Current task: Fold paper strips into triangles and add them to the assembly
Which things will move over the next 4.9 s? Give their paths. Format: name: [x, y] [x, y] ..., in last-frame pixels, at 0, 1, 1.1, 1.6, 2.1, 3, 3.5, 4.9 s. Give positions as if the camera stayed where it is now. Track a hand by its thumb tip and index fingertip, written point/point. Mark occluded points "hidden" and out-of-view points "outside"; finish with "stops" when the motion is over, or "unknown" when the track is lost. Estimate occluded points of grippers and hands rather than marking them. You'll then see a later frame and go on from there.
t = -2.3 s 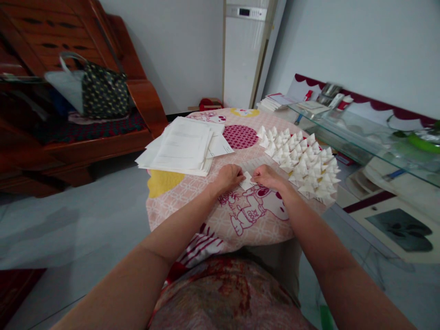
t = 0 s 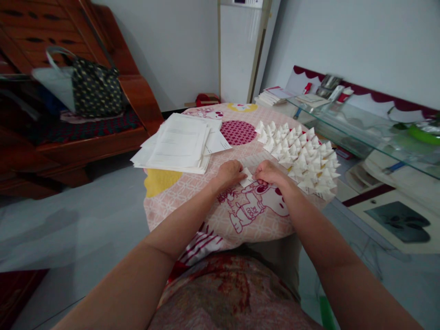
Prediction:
left hand: [243, 175]/[239, 174] [239, 176]/[238, 177] [235, 174]/[235, 177] [233, 173]/[232, 177] [232, 173]/[234, 172] [235, 172]/[237, 170] [236, 175]/[238, 171] [244, 172]/[239, 174]
right hand: [254, 178]/[257, 182] [246, 176]/[246, 175] [246, 175]/[245, 172] [244, 174]/[244, 169] [243, 175]/[244, 167] [245, 177]/[243, 166] [249, 178]/[247, 173] [250, 171]/[256, 176]

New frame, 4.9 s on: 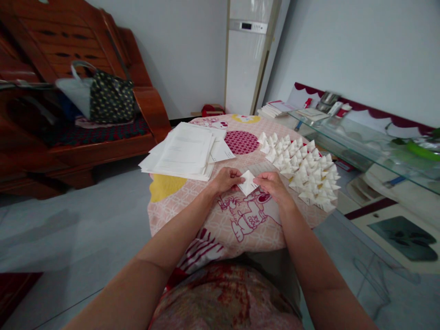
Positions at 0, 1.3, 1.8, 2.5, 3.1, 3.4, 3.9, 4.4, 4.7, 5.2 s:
left hand: [247, 181]/[241, 182] [246, 183]/[245, 183] [244, 183]/[244, 186] [245, 176]/[241, 180] [244, 168]/[242, 175] [245, 181]/[247, 172] [238, 180]/[241, 179] [239, 189]/[243, 185] [242, 194]/[247, 185] [245, 189]/[246, 190]
right hand: [253, 180]/[258, 185] [254, 181]/[255, 185] [251, 181]/[253, 186] [248, 181]/[251, 185] [249, 177]/[245, 179] [251, 180]/[251, 178] [252, 184]/[252, 182] [254, 189]/[248, 187] [250, 194]/[247, 187] [250, 192]/[247, 186]

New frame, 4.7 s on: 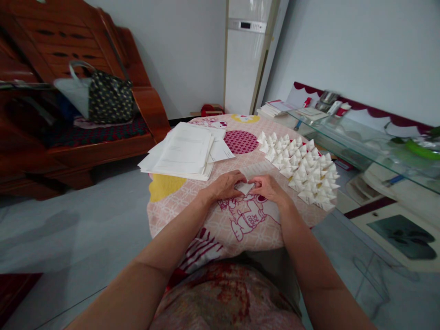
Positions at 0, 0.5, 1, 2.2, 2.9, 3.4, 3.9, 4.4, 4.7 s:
small folded white paper: [246, 188] [249, 184] [246, 182] [244, 181] [243, 180] [243, 180] [241, 181] stops
left hand: [241, 194]/[246, 184] [245, 189]/[245, 189] [240, 182]/[239, 185] [238, 180]/[235, 181] stops
right hand: [249, 193]/[247, 187] [250, 191]/[247, 186] [253, 184]/[252, 187] [252, 183]/[254, 187] [248, 185]/[253, 187] [248, 178]/[245, 178] [243, 184]/[242, 184] [241, 184]/[242, 183] [239, 184]/[241, 184]

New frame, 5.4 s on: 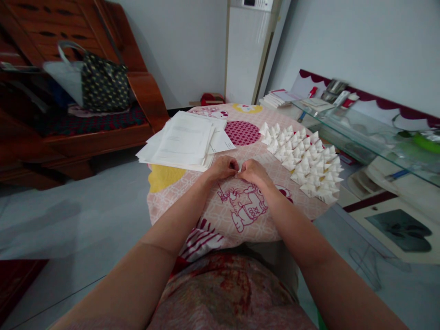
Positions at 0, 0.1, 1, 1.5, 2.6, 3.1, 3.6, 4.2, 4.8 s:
left hand: [235, 174]/[237, 173] [235, 171]/[237, 172] [240, 164]/[241, 171] [241, 175]/[242, 174] [243, 163]/[240, 164] [242, 163]/[239, 163] [242, 164]/[240, 164] [243, 165]/[240, 165] [248, 162]/[245, 171]
right hand: [236, 177]/[240, 175] [235, 176]/[240, 175] [255, 163]/[255, 167] [254, 163]/[252, 167] [245, 167]/[241, 168] [246, 168]/[243, 169] [247, 169]/[244, 169] [247, 171]/[244, 173] [248, 169]/[243, 167]

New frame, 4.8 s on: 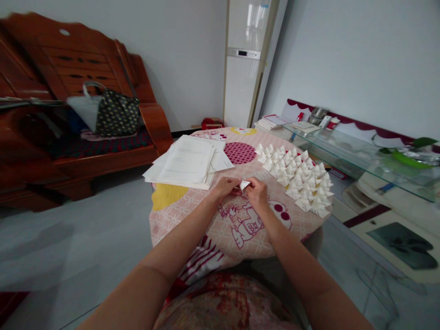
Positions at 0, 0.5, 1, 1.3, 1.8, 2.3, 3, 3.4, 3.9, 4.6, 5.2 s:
left hand: [245, 179]/[243, 187] [244, 185]/[242, 184] [242, 185]/[240, 181] [241, 184]/[239, 181] [242, 185]/[241, 182] [238, 182]/[237, 179] [242, 183]/[234, 189] [240, 177]/[234, 186] [243, 179]/[236, 189] [241, 177]/[232, 190] [242, 178]/[236, 187]
right hand: [246, 185]/[241, 184] [246, 186]/[242, 185] [245, 184]/[242, 187] [246, 179]/[244, 187] [243, 182]/[244, 189] [237, 188]/[242, 197] [238, 187]/[243, 196] [240, 186]/[243, 195] [238, 188]/[241, 197] [240, 185]/[243, 196] [240, 187]/[244, 194]

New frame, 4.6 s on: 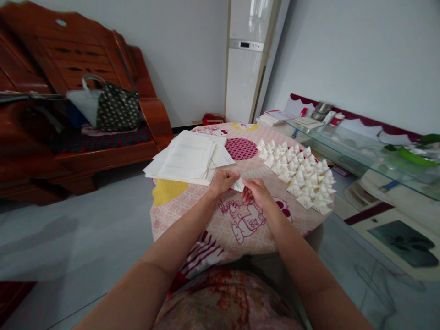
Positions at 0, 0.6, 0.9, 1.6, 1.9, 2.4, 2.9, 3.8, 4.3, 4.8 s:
small folded white paper: [239, 184] [242, 179] [244, 180] [248, 185] stops
left hand: [242, 174]/[233, 186] [243, 174]/[237, 183] [241, 181]/[243, 172] [241, 186]/[246, 185] [242, 189]/[245, 184] [242, 185]/[243, 186] [239, 181]/[238, 184] [239, 181]/[237, 184] [241, 181]/[249, 185] [241, 181]/[248, 185]
right hand: [241, 181]/[244, 192] [241, 183]/[245, 191] [241, 183]/[245, 190] [250, 187]/[249, 188] [249, 189]/[249, 189] [249, 187]/[252, 192] [251, 184]/[252, 187] [250, 183]/[252, 187] [251, 181]/[252, 184] [252, 186]/[252, 185]

